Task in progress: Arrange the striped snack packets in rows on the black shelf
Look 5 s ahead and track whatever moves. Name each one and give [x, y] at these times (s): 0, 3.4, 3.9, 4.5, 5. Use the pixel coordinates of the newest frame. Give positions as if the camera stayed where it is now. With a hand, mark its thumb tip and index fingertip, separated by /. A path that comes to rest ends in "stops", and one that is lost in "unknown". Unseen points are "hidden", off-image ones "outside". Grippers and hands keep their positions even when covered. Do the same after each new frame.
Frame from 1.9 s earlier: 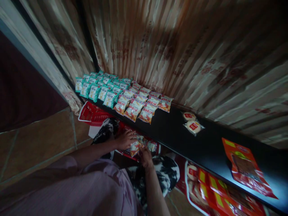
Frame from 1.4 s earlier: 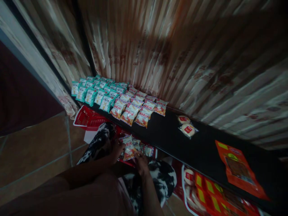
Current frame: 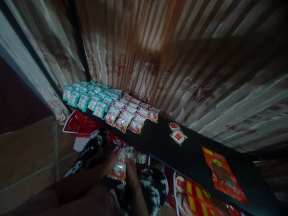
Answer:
striped white and orange snack packet: [120, 164] [120, 160] [126, 160] [135, 159] [138, 155]
right hand: [125, 159]/[121, 158] [115, 171]/[122, 160] [124, 169]/[129, 159] [135, 167]/[137, 159] [138, 162]/[137, 156]

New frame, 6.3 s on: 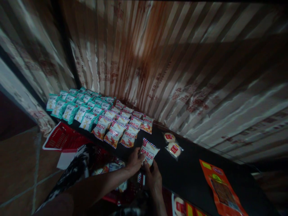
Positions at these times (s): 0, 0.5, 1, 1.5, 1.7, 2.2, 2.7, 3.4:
striped white and orange snack packet: [148, 154] [150, 147] [150, 140] [150, 134] [149, 133] [147, 131] stops
left hand: [143, 154]/[142, 149] [144, 152]/[143, 145] [148, 146]/[146, 139] [148, 139]/[147, 134] [148, 137]/[146, 132] [147, 135]/[145, 130] [146, 134]/[143, 130] [146, 137]/[144, 132]
right hand: [147, 161]/[150, 158] [149, 153]/[151, 151] [150, 145]/[152, 143] [150, 139]/[152, 137] [149, 138]/[151, 135] [148, 135]/[150, 133] [147, 134]/[149, 132] [147, 135]/[151, 131]

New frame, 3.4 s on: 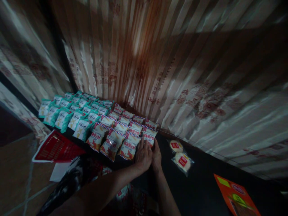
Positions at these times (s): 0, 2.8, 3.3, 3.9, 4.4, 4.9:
striped white and orange snack packet: hidden [117, 184] [107, 186] [107, 195] [114, 202] [123, 200]
left hand: [149, 148]/[146, 140] [113, 186]/[113, 187] [101, 187]/[102, 186] [99, 184]/[98, 181] [106, 192]/[107, 189] [118, 207]/[118, 194]
right hand: [149, 144]/[154, 139] [116, 201]/[116, 191] [117, 199]/[117, 189] [111, 210]/[115, 193] outside/[124, 196] outside/[130, 198]

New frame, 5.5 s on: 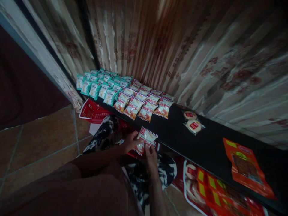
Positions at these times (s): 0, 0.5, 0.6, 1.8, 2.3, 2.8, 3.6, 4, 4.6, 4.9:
striped white and orange snack packet: [145, 141] [146, 139] [146, 139] [139, 135] [140, 134] [142, 131] [148, 120] [148, 118] [159, 123] [165, 122]
left hand: [145, 141]/[142, 136] [143, 138]/[142, 136] [142, 137]/[142, 137] [134, 129]/[135, 130] [134, 129]/[134, 129] [138, 129]/[137, 126] [143, 123]/[142, 116] [143, 123]/[142, 115] [151, 128]/[152, 119] [159, 129]/[161, 121]
right hand: [147, 144]/[146, 140] [148, 142]/[147, 139] [147, 142]/[147, 139] [138, 140]/[140, 134] [141, 137]/[141, 134] [144, 135]/[144, 131] [147, 124]/[150, 121] [147, 122]/[151, 120] [157, 126]/[161, 124] [164, 126]/[168, 124]

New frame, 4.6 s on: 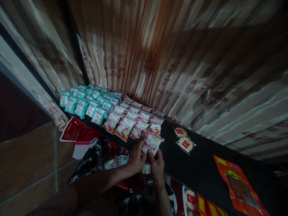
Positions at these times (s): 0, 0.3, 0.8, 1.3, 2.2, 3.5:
striped white and orange snack packet: [151, 145] [158, 144] [158, 138] [158, 136] [156, 133] [155, 134]
left hand: [144, 153]/[144, 142] [152, 153]/[153, 143] [154, 147]/[154, 137] [154, 145]/[153, 135] [152, 143]/[151, 135] [150, 152]/[154, 142]
right hand: [150, 150]/[154, 145] [157, 149]/[161, 144] [157, 142]/[161, 139] [157, 139]/[161, 137] [155, 138]/[160, 134] [162, 140]/[164, 137]

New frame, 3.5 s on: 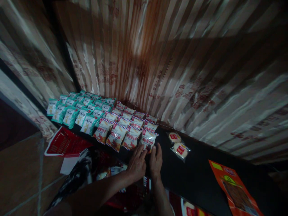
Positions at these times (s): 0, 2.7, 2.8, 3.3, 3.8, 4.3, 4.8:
striped white and orange snack packet: hidden [115, 186] [118, 185] [121, 185] [122, 180] [130, 179] [141, 187]
left hand: [143, 161]/[147, 150] [116, 171]/[119, 171] [117, 170]/[120, 168] [124, 173]/[123, 169] [124, 167]/[124, 165] [126, 164]/[127, 166] [125, 173]/[126, 173]

